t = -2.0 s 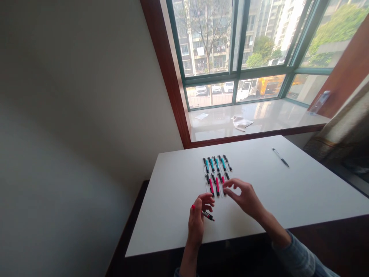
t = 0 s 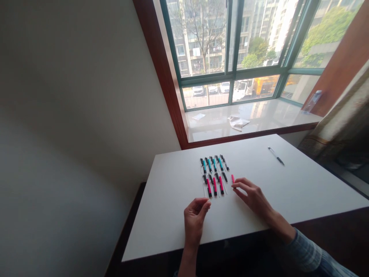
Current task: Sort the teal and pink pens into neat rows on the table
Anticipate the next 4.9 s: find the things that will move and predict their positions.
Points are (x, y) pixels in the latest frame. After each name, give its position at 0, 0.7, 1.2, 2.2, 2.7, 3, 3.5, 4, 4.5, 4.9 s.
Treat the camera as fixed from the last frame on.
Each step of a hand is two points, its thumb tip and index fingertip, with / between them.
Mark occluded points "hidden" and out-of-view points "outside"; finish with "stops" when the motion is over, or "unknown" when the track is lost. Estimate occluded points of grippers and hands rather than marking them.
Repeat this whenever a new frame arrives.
clear and black pen: (276, 155) (276, 155) (276, 155) (276, 155) (276, 155) (276, 155) (276, 155) (253, 175) (214, 207) (215, 205)
left hand: (211, 203)/(209, 201) (211, 203)/(210, 201) (212, 203)/(214, 203) (203, 199)/(206, 193) (202, 199)/(206, 195) (203, 199)/(207, 196) (204, 199)/(207, 196) (203, 200)/(206, 196) (216, 208)/(213, 199) (216, 206)/(218, 201)
right hand: (235, 190)/(231, 188) (233, 190)/(227, 188) (219, 204)/(216, 199) (225, 177)/(223, 177) (225, 179)/(222, 179) (226, 178)/(222, 178) (277, 160)/(285, 159) unknown

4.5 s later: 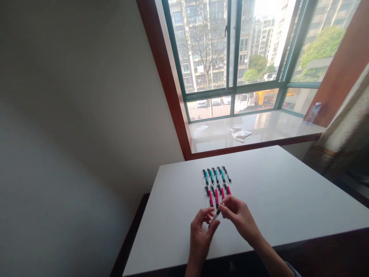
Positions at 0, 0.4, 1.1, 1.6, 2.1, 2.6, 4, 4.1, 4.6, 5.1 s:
clear and black pen: (215, 218) (216, 216) (213, 216) (213, 218) (211, 219) (208, 218) (207, 212) (210, 212) (211, 218) (208, 217)
left hand: (218, 220)/(215, 211) (218, 218)/(221, 214) (212, 215)/(220, 222) (210, 216)/(217, 231) (209, 216)/(216, 233) (207, 215)/(213, 232) (206, 212)/(211, 223) (211, 214)/(213, 224) (210, 215)/(214, 229) (208, 214)/(212, 227)
right hand: (219, 208)/(221, 210) (224, 203)/(228, 210) (223, 204)/(219, 201) (223, 204)/(221, 199) (221, 205)/(221, 197) (215, 202)/(218, 206) (225, 194)/(235, 201) (218, 205)/(233, 210) (214, 206)/(222, 213) (213, 206)/(209, 196)

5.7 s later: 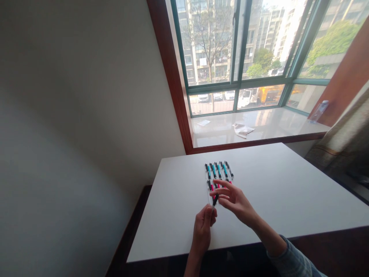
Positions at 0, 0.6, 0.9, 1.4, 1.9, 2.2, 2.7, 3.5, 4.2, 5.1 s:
black pen grip: hidden hidden (214, 196) (229, 171) (239, 182) (238, 183) (236, 181) stops
thin pen refill: hidden hidden hidden (211, 197) (210, 195) (210, 195) (210, 195) (210, 195) (236, 187) (228, 208)
left hand: (210, 206)/(215, 219) (208, 206)/(214, 219) (208, 206)/(215, 219) (210, 206)/(216, 210) (209, 205)/(215, 209) (209, 205)/(215, 209) (209, 205)/(215, 208) (209, 205)/(215, 207) (213, 205)/(214, 212) (224, 201)/(224, 208)
right hand: (217, 200)/(213, 182) (215, 199)/(210, 183) (217, 195)/(213, 182) (229, 171)/(226, 164) (237, 186)/(235, 177) (238, 188)/(234, 179) (239, 186)/(235, 168) (236, 185)/(233, 182) (232, 192)/(228, 192) (230, 214)/(228, 212)

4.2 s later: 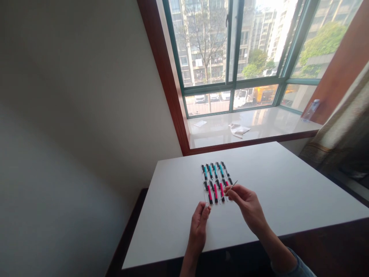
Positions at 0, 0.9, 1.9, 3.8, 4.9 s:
thin pen refill: (231, 188) (222, 210) (233, 192) stops
left hand: (208, 207)/(210, 213) (219, 203)/(219, 209) (207, 201)/(206, 209) (207, 203)/(212, 203) (214, 203)/(210, 197)
right hand: (227, 193)/(224, 194) (225, 215)/(224, 213) (233, 190)/(232, 192) (233, 184)/(228, 177) (215, 224)/(218, 226)

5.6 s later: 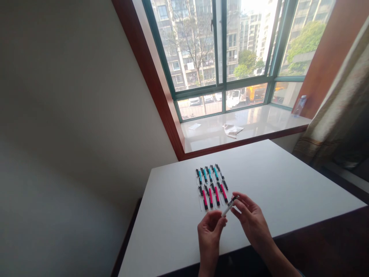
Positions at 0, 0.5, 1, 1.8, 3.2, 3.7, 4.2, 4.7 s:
clear and black pen: (229, 208) (238, 189) (234, 193) (237, 193) (232, 194) (229, 193) stops
left hand: (226, 217)/(223, 215) (212, 210)/(209, 209) (213, 212)/(211, 211) (211, 213)/(210, 212) (212, 212)/(211, 212) (213, 213)/(213, 210) (212, 213)/(212, 208) (211, 212)/(209, 208)
right hand: (237, 201)/(232, 194) (241, 194)/(238, 188) (236, 200)/(230, 196) (239, 196)/(237, 193) (233, 195)/(229, 192) (221, 205)/(220, 202) (216, 205)/(215, 207) (224, 186)/(221, 188)

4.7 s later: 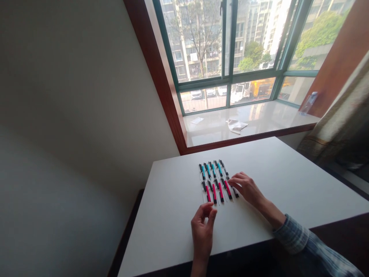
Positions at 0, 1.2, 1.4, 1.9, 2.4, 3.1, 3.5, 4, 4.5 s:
black pen grip: (201, 167) (201, 167) (201, 167) (201, 167) (199, 164) (186, 161) stops
small metal pen tip: hidden hidden hidden hidden hidden (198, 165) (193, 159) stops
left hand: (216, 210)/(214, 206) (208, 201)/(208, 200) (191, 171)/(191, 172) (188, 161)/(189, 163) (187, 161)/(188, 162) (190, 161)/(188, 161) (191, 163)/(191, 162) stops
right hand: (229, 184)/(226, 185) (203, 159)/(199, 157) (201, 161)/(197, 157) (201, 173)/(194, 162) (201, 171)/(195, 162) (199, 163)/(198, 162) (195, 157)/(195, 159) (192, 157)/(193, 159) (192, 159)/(194, 160)

